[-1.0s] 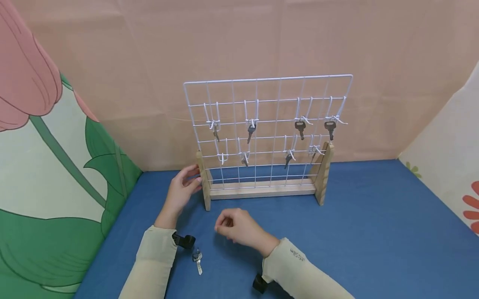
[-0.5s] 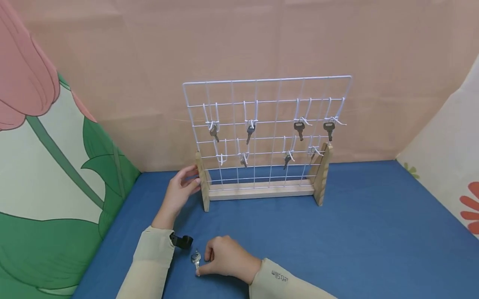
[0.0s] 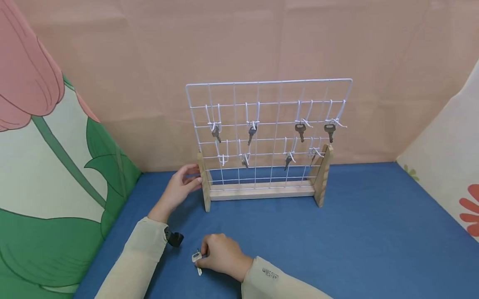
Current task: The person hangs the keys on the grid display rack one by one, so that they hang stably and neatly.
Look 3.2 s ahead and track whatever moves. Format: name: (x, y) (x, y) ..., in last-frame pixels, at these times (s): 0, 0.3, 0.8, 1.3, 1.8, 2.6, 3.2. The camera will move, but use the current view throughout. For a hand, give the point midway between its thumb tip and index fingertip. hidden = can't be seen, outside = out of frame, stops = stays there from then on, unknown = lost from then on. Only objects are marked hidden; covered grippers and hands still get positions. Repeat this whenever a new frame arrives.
silver key with ring: (197, 261) (196, 260) (197, 262) (205, 232) (216, 191) (218, 174) (223, 167)
right hand: (196, 262) (191, 259) (194, 252) (199, 229) (213, 182) (221, 166) (227, 176)

